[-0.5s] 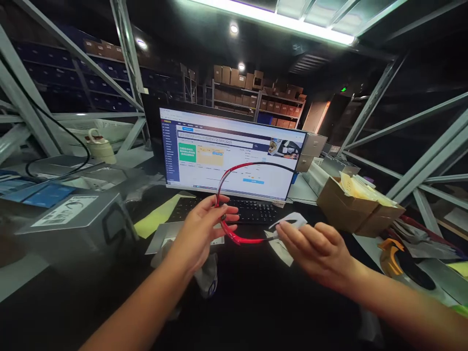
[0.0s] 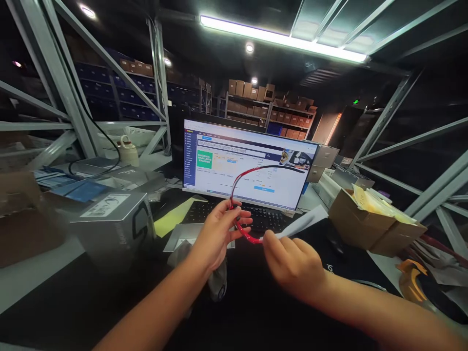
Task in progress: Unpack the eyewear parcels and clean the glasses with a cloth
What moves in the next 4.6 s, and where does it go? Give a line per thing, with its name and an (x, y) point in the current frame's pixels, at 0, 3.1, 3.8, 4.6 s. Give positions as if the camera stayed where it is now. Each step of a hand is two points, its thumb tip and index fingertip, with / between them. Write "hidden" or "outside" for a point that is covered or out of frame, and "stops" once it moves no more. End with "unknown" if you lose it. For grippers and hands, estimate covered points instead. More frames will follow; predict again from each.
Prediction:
red-framed sports glasses: (238, 216) (254, 276) (212, 266) (251, 227)
translucent white protective sleeve: (301, 223) (373, 263) (217, 272) (209, 253)
left hand: (245, 206)/(240, 205) (253, 263)/(252, 251) (212, 275)/(216, 254) (188, 242)/(189, 239)
right hand: (272, 245)/(267, 247) (362, 222)/(355, 226) (242, 248)/(233, 234) (271, 219)/(265, 219)

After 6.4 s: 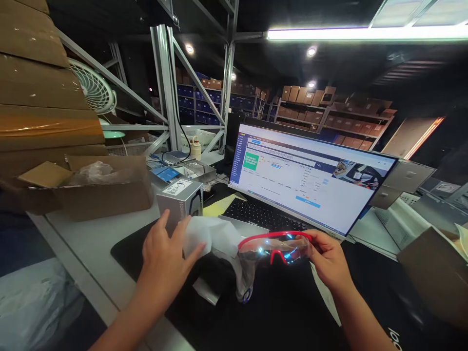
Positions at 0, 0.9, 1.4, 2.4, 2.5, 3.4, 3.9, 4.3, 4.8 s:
red-framed sports glasses: (276, 249) (253, 254) (259, 267) (260, 277) (260, 277) (259, 280) (262, 272) (261, 277) (287, 240)
beige cleaning cloth: (325, 294) (325, 294) (331, 302) (277, 272) (275, 271) (271, 275) (277, 272) (270, 274) (294, 251)
left hand: (201, 238)/(188, 218) (248, 269)/(246, 234) (252, 284)/(251, 246) (255, 290)/(258, 255) (255, 290)/(258, 255) (260, 293)/(263, 266) (267, 287)/(265, 259) (266, 291)/(267, 268) (258, 267)/(251, 243)
right hand: (301, 241)/(294, 239) (289, 257)/(283, 241) (317, 285)/(317, 279) (287, 262)/(282, 262) (286, 267)/(279, 268) (265, 277)/(276, 271) (277, 277)/(286, 267) (267, 280)/(281, 273) (299, 245)/(305, 253)

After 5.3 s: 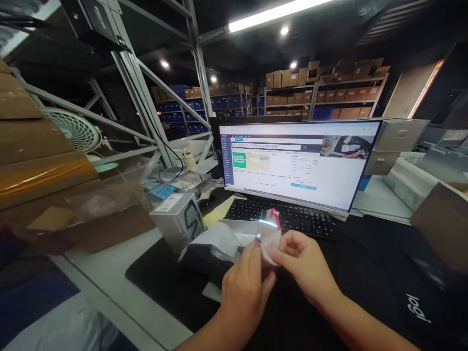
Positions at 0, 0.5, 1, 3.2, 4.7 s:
red-framed sports glasses: (268, 230) (276, 238) (264, 236) (298, 215) (281, 225)
translucent white protective sleeve: (214, 240) (214, 240) (214, 240) hidden (227, 246)
beige cleaning cloth: (271, 248) (283, 250) (263, 262) (332, 285) (332, 285)
left hand: (266, 265)/(262, 246) (267, 266)/(270, 248) (256, 266)/(260, 246) unknown
right hand: (265, 259)/(282, 255) (278, 252)/(299, 250) (262, 266)/(278, 275) (314, 218)/(305, 215) (298, 227)/(295, 228)

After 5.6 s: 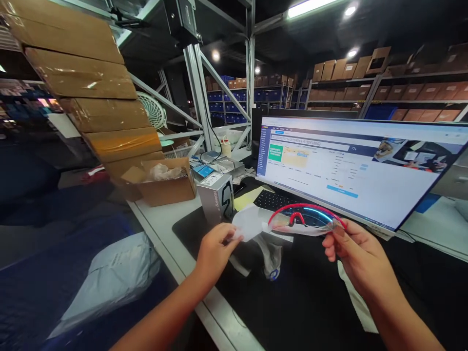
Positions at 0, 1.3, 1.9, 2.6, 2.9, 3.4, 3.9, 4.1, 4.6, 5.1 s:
red-framed sports glasses: (305, 219) (270, 243) (261, 265) (261, 258) (257, 263) (264, 257) (269, 240) (264, 245) (262, 252) (263, 268)
translucent white protective sleeve: (252, 222) (242, 233) (244, 236) (235, 240) (238, 241) (247, 245) (243, 225) (239, 230) (242, 231) (249, 260)
left hand: (240, 234)/(236, 241) (235, 241)/(238, 247) (230, 257)/(235, 263) (224, 262)/(231, 264) (239, 237)/(236, 237) (247, 238)/(247, 246) (237, 236)/(241, 233) (244, 261)/(236, 271) (240, 248)/(239, 265) (252, 280)/(254, 300)
right hand: (331, 225)/(325, 229) (288, 253)/(282, 261) (290, 272)/(275, 270) (288, 262)/(274, 260) (287, 268)/(271, 265) (287, 261)/(273, 257) (280, 247)/(275, 251) (274, 254)/(270, 257) (270, 265)/(262, 265) (280, 271)/(268, 270)

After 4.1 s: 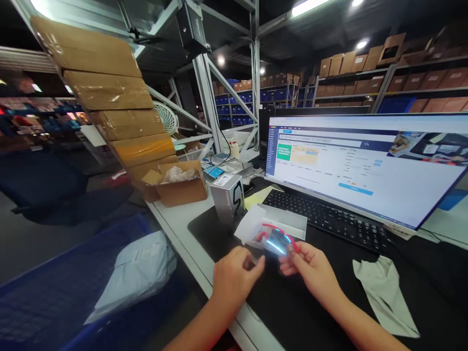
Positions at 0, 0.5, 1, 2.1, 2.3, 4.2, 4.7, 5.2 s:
red-framed sports glasses: (277, 242) (276, 248) (277, 264) hidden hidden hidden hidden hidden
translucent white protective sleeve: (252, 227) (254, 228) (263, 255) (327, 225) (331, 224) hidden (317, 247) (319, 255)
grey pouch with blue drawstring: hidden hidden hidden (296, 258) (290, 253) (296, 252) (285, 243) (284, 249)
left hand: (257, 258)/(250, 266) (253, 245)/(253, 261) (267, 274)/(269, 293) (287, 256)/(293, 256) (279, 242)/(285, 243) (284, 252)/(287, 218) (285, 252)/(290, 219) (285, 257)/(293, 223)
right hand: (287, 250)/(283, 254) (284, 260)/(275, 261) (293, 266)/(282, 265) (338, 233)/(332, 223) (336, 231)/(330, 222) unknown

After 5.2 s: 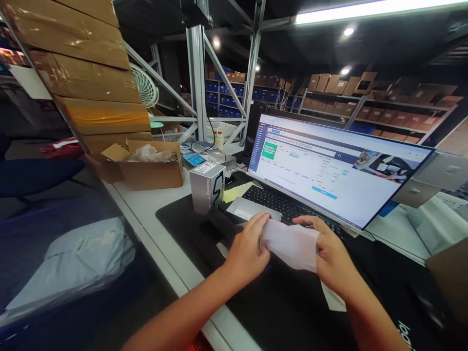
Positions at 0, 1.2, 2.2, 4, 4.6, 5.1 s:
translucent white protective sleeve: (290, 245) (281, 250) hidden hidden hidden hidden
grey pouch with blue drawstring: (260, 239) (261, 234) (282, 274) hidden (211, 249) (222, 249)
black glasses case: (222, 232) (222, 232) (222, 232) (225, 238) (218, 241) (222, 248)
left hand: (259, 247)/(271, 216) (265, 268)/(283, 249) (268, 331)/(252, 344) (210, 250)/(214, 252) (214, 273)/(213, 256) (202, 269)/(208, 257)
right hand: (300, 244)/(289, 242) (279, 241)/(280, 254) (312, 292)/(309, 294) unknown

